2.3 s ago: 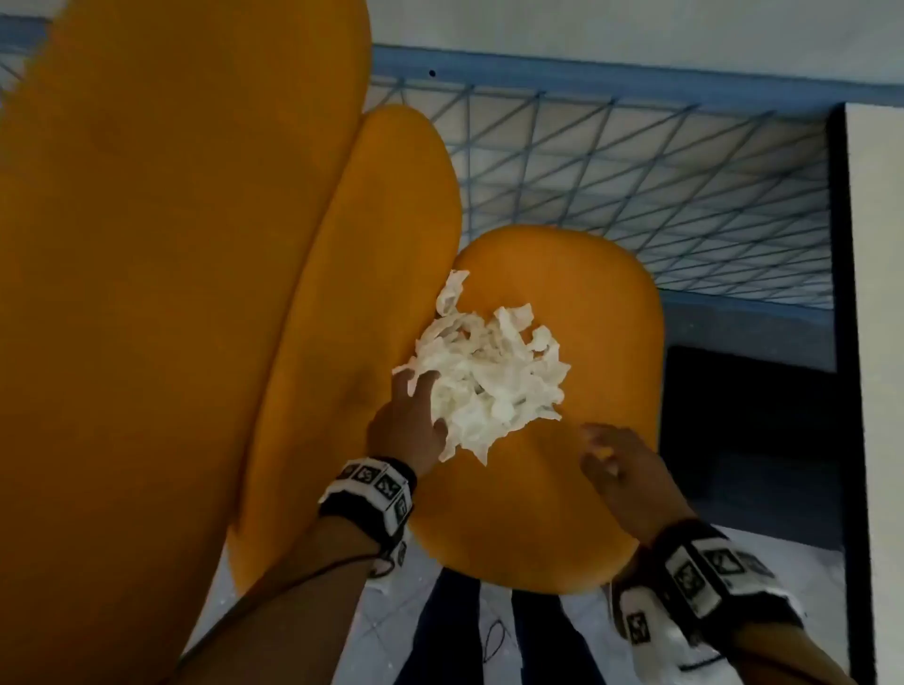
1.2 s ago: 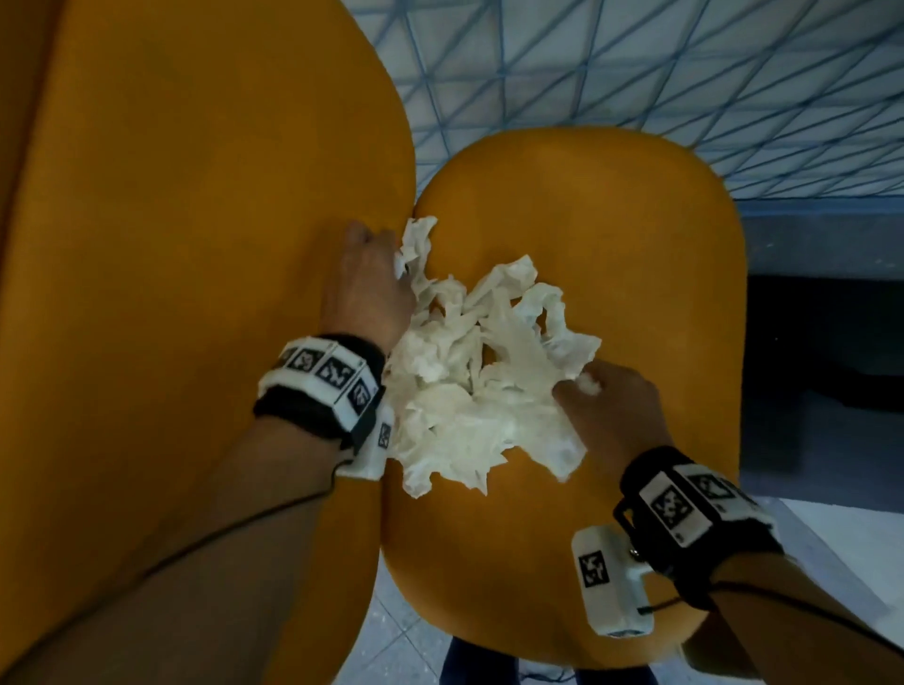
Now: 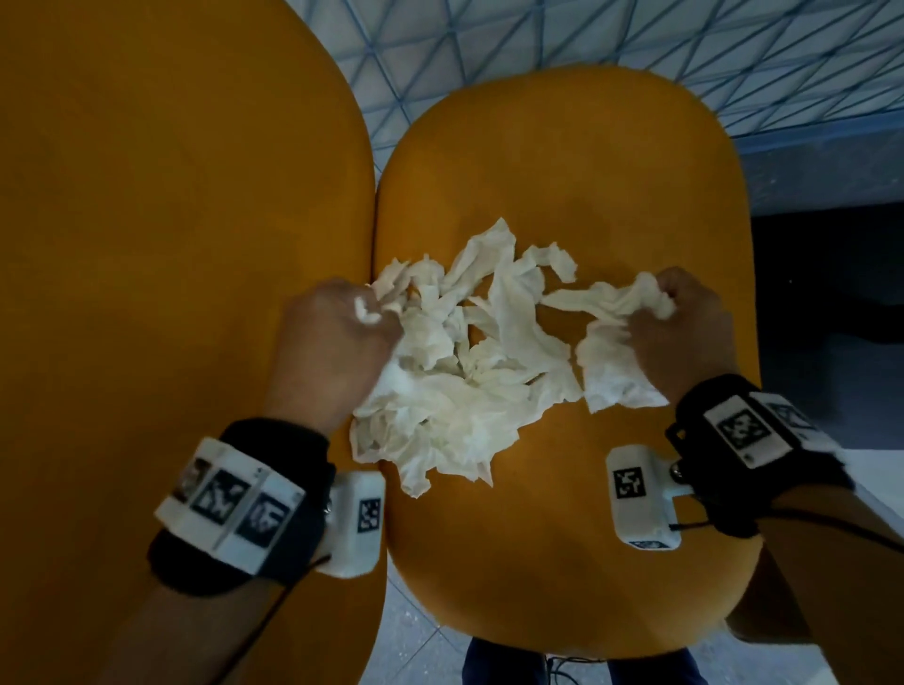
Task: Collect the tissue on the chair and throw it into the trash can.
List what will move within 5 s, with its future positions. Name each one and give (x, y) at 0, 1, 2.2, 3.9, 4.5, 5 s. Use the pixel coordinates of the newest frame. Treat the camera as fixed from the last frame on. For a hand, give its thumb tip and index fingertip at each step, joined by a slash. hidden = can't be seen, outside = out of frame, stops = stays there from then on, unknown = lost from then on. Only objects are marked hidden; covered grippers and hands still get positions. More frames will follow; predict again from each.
crumpled white tissue: (376, 328) (413, 374) outside hidden hidden hidden
crumpled white tissue: (616, 339) (622, 349) outside (738, 538) stops
left hand: (396, 311)/(385, 329) (423, 387)/(432, 350) outside unknown
right hand: (642, 310)/(633, 300) (610, 343)/(617, 345) outside unknown

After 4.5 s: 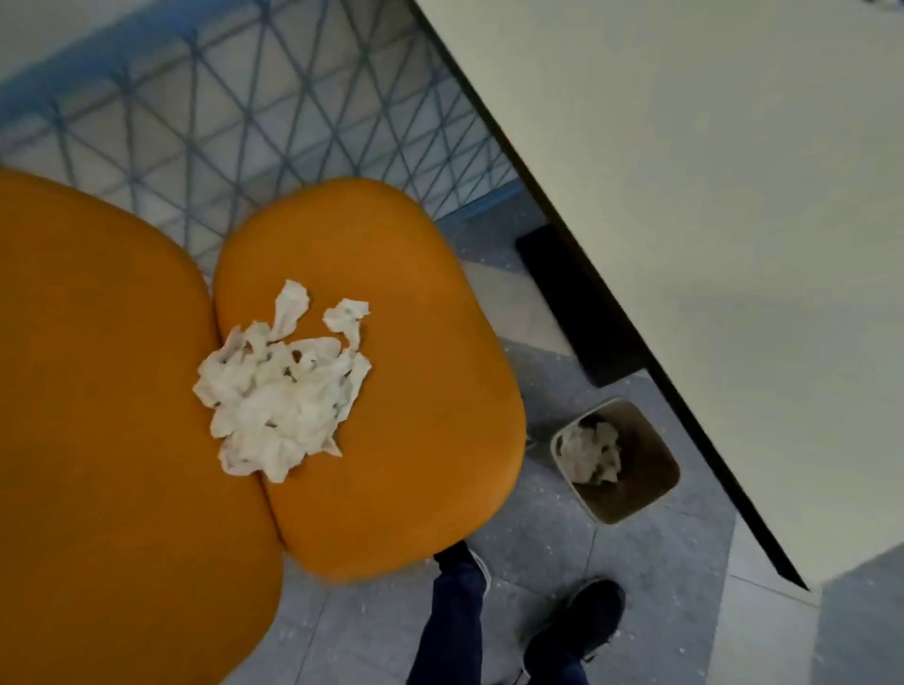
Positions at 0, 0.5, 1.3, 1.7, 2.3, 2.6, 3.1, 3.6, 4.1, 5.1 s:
crumpled white tissue: (290, 306) (290, 306) (290, 306) (290, 303) (212, 304) (290, 396) (177, 402) (281, 402) (194, 467) (225, 463)
crumpled white tissue: (346, 319) (346, 319) (346, 319) (343, 318) (345, 333) (346, 364) (349, 362) (322, 355) (327, 351) (351, 363)

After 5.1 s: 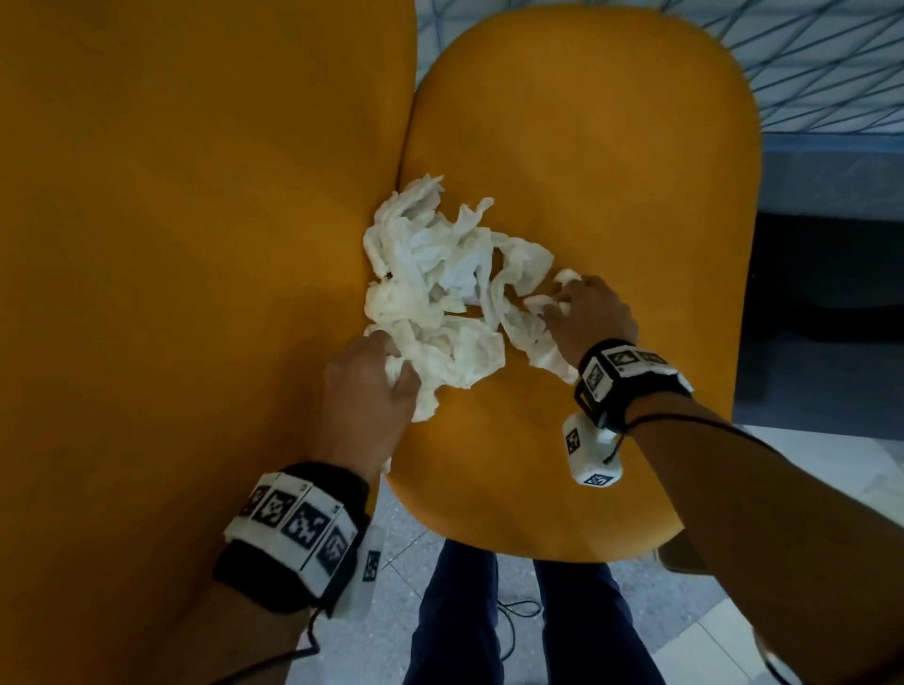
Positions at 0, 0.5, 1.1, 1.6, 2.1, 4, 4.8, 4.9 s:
crumpled white tissue: (394, 373) (459, 407) (627, 521) (753, 683) (756, 600) hidden hidden hidden
crumpled white tissue: (554, 304) (617, 393) (701, 628) outside (746, 620) hidden hidden hidden
left hand: (412, 362)/(399, 359) (452, 385)/(475, 372) (618, 519)/(668, 542) outside (737, 601)/(773, 602) unknown
right hand: (545, 301)/(558, 300) (635, 359)/(626, 357) (727, 537)/(697, 603) outside (751, 626)/(765, 622) unknown

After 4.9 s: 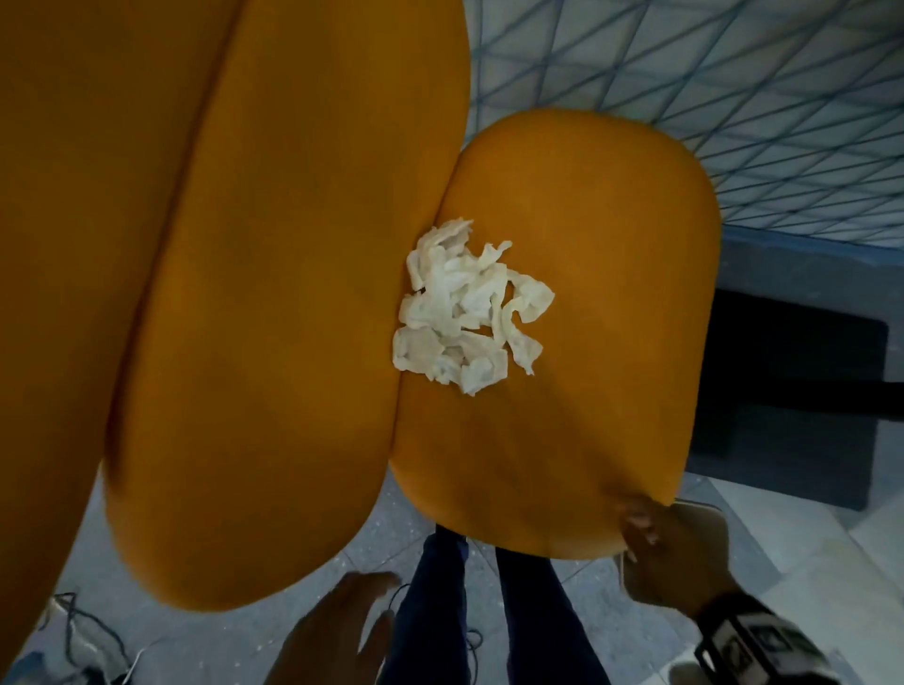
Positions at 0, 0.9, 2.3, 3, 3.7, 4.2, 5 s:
crumpled white tissue: (441, 258) (450, 261) (446, 264) (457, 236) (448, 243) (524, 341) (770, 681)
crumpled white tissue: (524, 316) (522, 317) (527, 367) (531, 359) (626, 378) (646, 429) outside

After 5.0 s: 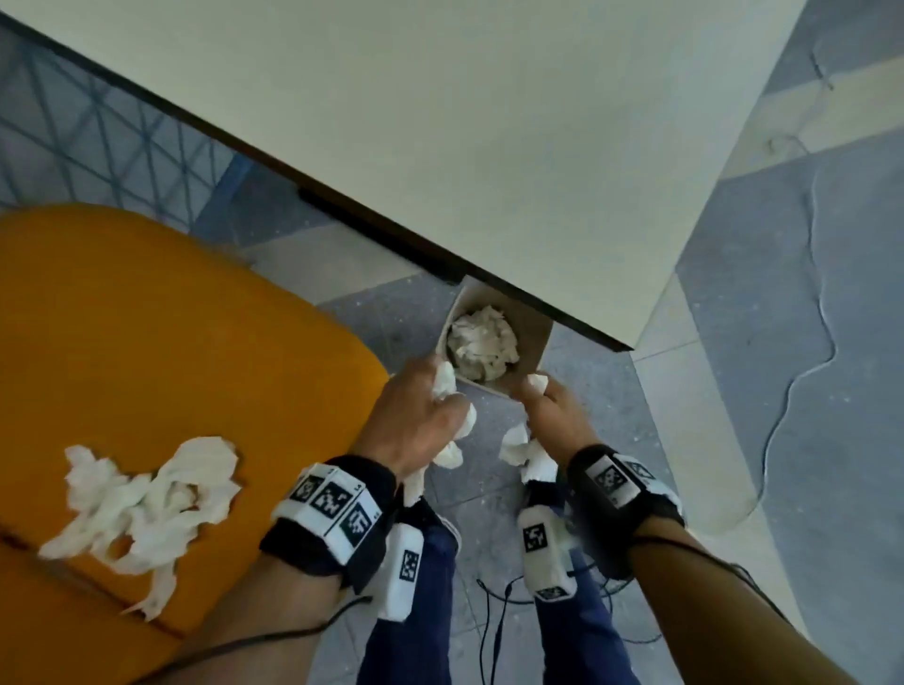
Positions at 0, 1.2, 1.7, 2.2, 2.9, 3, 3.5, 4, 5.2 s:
crumpled white tissue: (449, 412) (521, 316) (512, 331) hidden hidden hidden hidden hidden hidden
crumpled white tissue: (525, 427) (531, 332) (521, 334) hidden hidden hidden hidden hidden hidden
crumpled white tissue: (96, 494) (96, 494) (96, 494) (96, 494) (96, 494) (96, 494) (96, 494) (94, 481) (190, 542)
crumpled white tissue: (195, 483) (195, 483) (195, 483) (195, 483) (195, 483) (195, 483) (195, 483) (181, 499) (142, 467)
left hand: (469, 397)/(452, 396) (513, 342)/(514, 306) (477, 440)/(480, 406) unknown
right hand: (512, 384)/(512, 397) (523, 335)/(535, 310) (586, 438)/(570, 411) unknown

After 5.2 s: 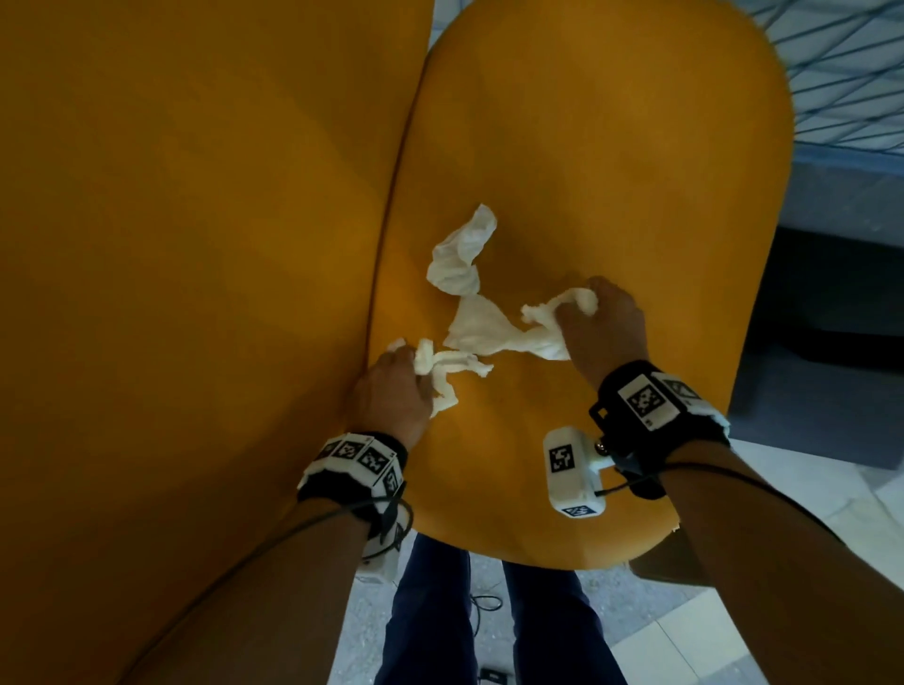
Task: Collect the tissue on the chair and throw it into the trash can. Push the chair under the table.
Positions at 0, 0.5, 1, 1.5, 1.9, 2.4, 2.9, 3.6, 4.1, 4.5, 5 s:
crumpled white tissue: (441, 367) (469, 249) (462, 346) (604, 529) outside outside (727, 593) (712, 568) hidden hidden hidden
crumpled white tissue: (530, 325) (513, 366) (607, 448) (693, 657) outside outside (722, 621) (706, 581) hidden hidden hidden
left hand: (433, 371)/(415, 359) (477, 262)/(455, 228) (474, 350)/(469, 341) (636, 559)/(618, 566) outside outside (716, 589)/(737, 603) (658, 561)/(684, 559) unknown
right hand: (565, 301)/(566, 284) (514, 346)/(529, 331) (631, 433)/(636, 428) (651, 658)/(673, 649) outside outside (721, 626)/(720, 609) (677, 655)/(681, 629) unknown

